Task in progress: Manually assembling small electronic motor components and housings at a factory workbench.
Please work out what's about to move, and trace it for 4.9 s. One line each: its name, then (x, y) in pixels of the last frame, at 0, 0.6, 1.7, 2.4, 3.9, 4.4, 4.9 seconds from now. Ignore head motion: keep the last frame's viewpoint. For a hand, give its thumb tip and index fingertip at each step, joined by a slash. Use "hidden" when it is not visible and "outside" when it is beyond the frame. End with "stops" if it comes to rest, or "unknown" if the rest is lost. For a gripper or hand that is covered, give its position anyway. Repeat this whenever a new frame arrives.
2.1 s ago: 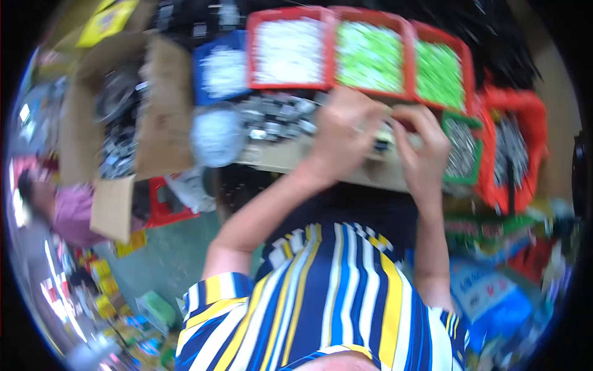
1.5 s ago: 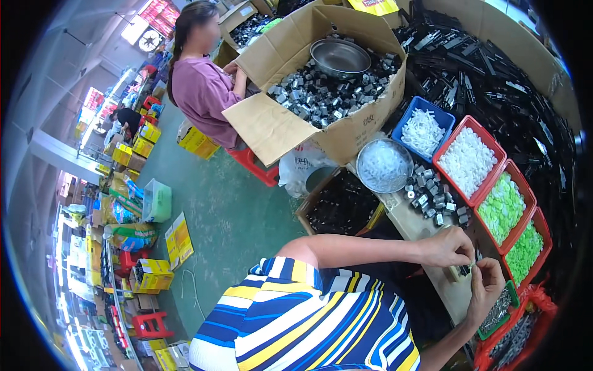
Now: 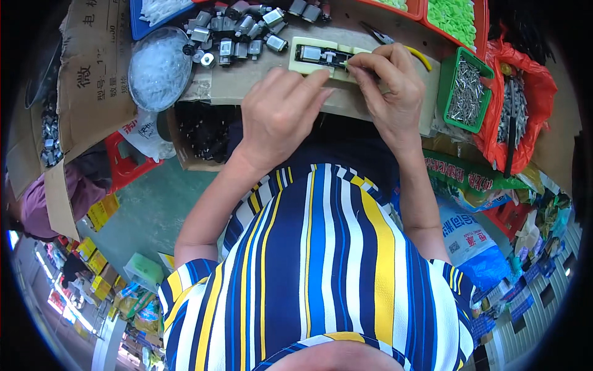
small green gear: hidden hidden hidden hidden (462, 66) (449, 53) (426, 65)
thin metal pin: hidden hidden hidden hidden (472, 68) (457, 52) (436, 61)
left hand: (321, 92)/(325, 72) (317, 94)/(332, 73) (321, 97)/(340, 79) (453, 10)/(457, 7) (470, 56)/(462, 51) (450, 51)/(451, 45) (431, 58)/(431, 54)
right hand: (355, 69)/(357, 63) (345, 66)/(346, 60) (443, 73)/(448, 60) (466, 90)/(468, 85) (473, 71)/(480, 66) (453, 64)/(459, 58) (437, 67)/(440, 55)

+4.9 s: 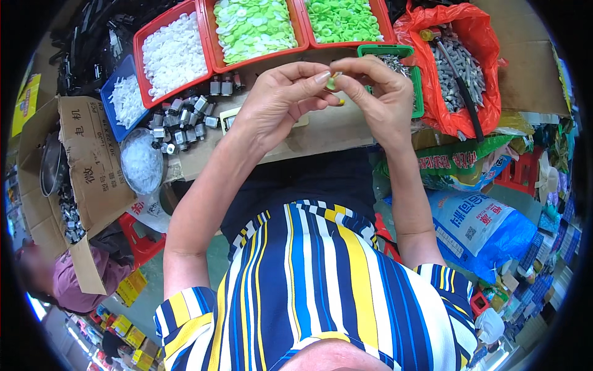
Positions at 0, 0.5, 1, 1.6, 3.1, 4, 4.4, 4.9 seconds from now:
small green gear: (331, 83) (298, 90) (282, 99) (265, 112) (256, 117) stops
thin metal pin: (335, 76) (304, 90) (291, 102) (269, 116) hidden hidden hidden hidden
small white plastic rod: hidden hidden hidden hidden hidden hidden (129, 73) (115, 115)
left hand: (324, 77)/(332, 71) (296, 90)/(298, 66) (292, 115)/(289, 84) (258, 140)/(253, 120) (259, 148)/(260, 128) (129, 81)/(121, 76) (130, 68)/(125, 68) (115, 122)/(113, 115)
right hand: (337, 80)/(336, 67) (308, 100)/(309, 92) (298, 106)/(298, 99) (278, 115)/(279, 109) (453, 58)/(457, 51) (473, 73)/(473, 61) (465, 58)/(465, 45) (454, 56)/(453, 44)

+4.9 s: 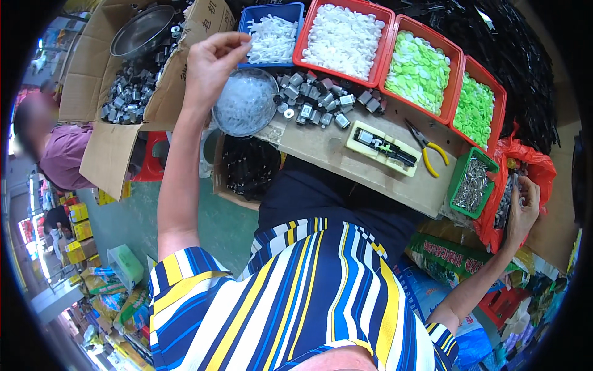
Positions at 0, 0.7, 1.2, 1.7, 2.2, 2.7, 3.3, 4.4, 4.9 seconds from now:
small white plastic rod: (252, 41) (267, 80) (271, 89) (336, 113) (360, 134) (386, 147) (384, 148) hidden hidden
grey plastic sleeve: hidden (506, 166) (491, 163) (380, 137) (380, 147) (405, 158) stops
left hand: (247, 47)/(248, 39) (261, 78)/(264, 73) (261, 87)/(258, 82) (331, 116)/(326, 107) (353, 139)/(354, 130) (378, 155)/(383, 143) (373, 152)/(383, 138) (385, 162)/(389, 153) (381, 153)/(387, 143)
right hand: (518, 187)/(522, 178) (507, 173)/(511, 164) (489, 168)/(493, 159) (373, 145)/(375, 131) (381, 155)/(381, 139) (413, 158)/(410, 154) (414, 158)/(415, 158) (439, 145)/(449, 141) (479, 54)/(487, 51)

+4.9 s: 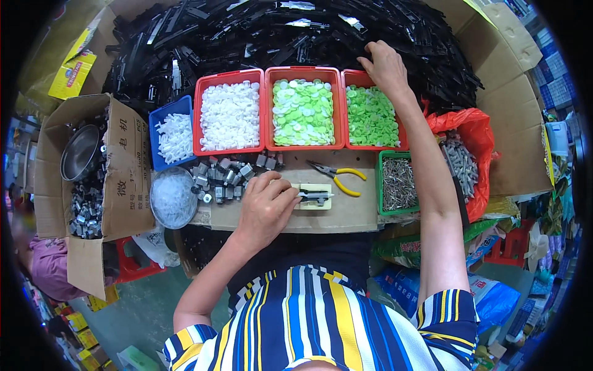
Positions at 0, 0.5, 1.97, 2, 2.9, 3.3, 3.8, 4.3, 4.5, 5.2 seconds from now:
small yellow-headed hammer: (452, 176) (452, 176) (452, 176) (452, 176) (452, 162) (437, 167) (398, 201) (337, 206) (339, 208) (297, 201)
black plastic housing cover: hidden (330, 110) (292, 192) (292, 193) (302, 195) stops
left hand: (295, 200)/(294, 190) (280, 154)/(294, 147) (254, 187)/(255, 176) (255, 188)/(256, 177) (313, 228)/(295, 178) (314, 225)/(297, 178) (323, 226)/(303, 179) (319, 224)/(298, 177) (314, 229)/(301, 192) (310, 232)/(303, 202)
right hand: (362, 58)/(370, 50) (315, 130)/(317, 115) (313, 201)/(312, 183) (312, 200)/(312, 183) (452, 164)/(458, 157) (435, 178)/(439, 164) (384, 225)/(389, 200) (344, 221)/(344, 202) (346, 221)/(346, 201) (312, 212)/(307, 192)

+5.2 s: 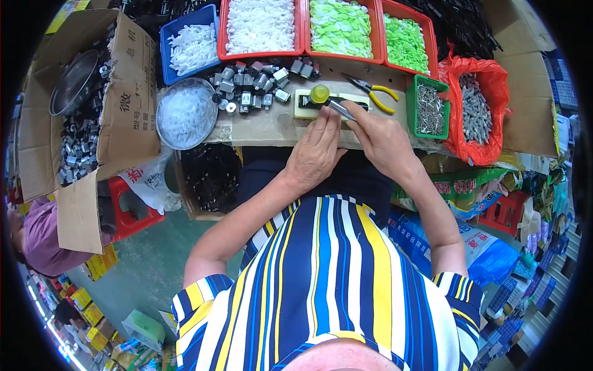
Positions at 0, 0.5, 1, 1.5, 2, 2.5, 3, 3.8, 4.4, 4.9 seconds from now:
yellow-handled pliers: (373, 92) (373, 92) (373, 92) (373, 92) (373, 92) (372, 91) (382, 96) (373, 145) (372, 130) (375, 108)
small yellow-headed hammer: (341, 109) (384, 102) (385, 120) (392, 125) (469, 107) (472, 125) stops
black housing with motor and gears: (332, 105) (332, 105) (332, 105) (332, 105) (332, 105) (319, 100) (316, 108) (339, 139) (334, 128) (260, 168)
black plastic housing cover: (332, 103) (332, 103) (332, 103) (332, 103) (332, 103) (322, 98) (318, 105) (342, 137) (336, 126) (261, 167)
left hand: (338, 154)/(337, 118) (329, 152)/(329, 116) (322, 139)/(328, 108) (341, 129)/(341, 99) (331, 113)/(343, 92) (327, 107)/(323, 90) (332, 108)/(327, 101) (354, 143)/(354, 153) (352, 138)/(350, 134) (265, 177)/(256, 166)
right hand: (352, 125)/(347, 104) (383, 117)/(386, 92) (381, 135)/(383, 115) (395, 138)/(397, 123) (473, 113)/(478, 108) (383, 104)/(381, 98) (394, 109)/(384, 103) (383, 154)/(381, 150) (385, 144)/(378, 130) (384, 122)/(381, 115)

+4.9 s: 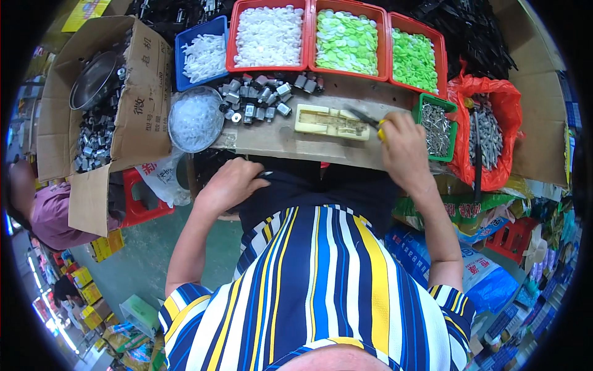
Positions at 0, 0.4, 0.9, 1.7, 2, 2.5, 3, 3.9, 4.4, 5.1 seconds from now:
yellow-handled pliers: (376, 124) (376, 113) stops
small silver motor: hidden hidden hidden (271, 98) (273, 102) (273, 115) (279, 120) (259, 118) (267, 121) (293, 122)
empty black plastic housing: hidden hidden hidden hidden hidden (336, 107) (335, 108) (332, 119) (321, 120) (323, 120)
left hand: (265, 185)/(258, 173) (270, 121)/(264, 104) (265, 102)/(262, 93) (271, 103)/(270, 93) (272, 111)/(269, 98) (265, 113)/(267, 104) (270, 119)/(271, 112) (245, 120)/(249, 111) (253, 124)/(257, 116) (276, 126)/(284, 113)
right hand: (386, 138)/(383, 131) (390, 126)/(388, 115) (386, 99)/(387, 85) outside outside (334, 140)/(334, 136) (331, 146)/(342, 133) (349, 144)/(339, 133) (341, 140)/(327, 124) (325, 133)/(322, 118)

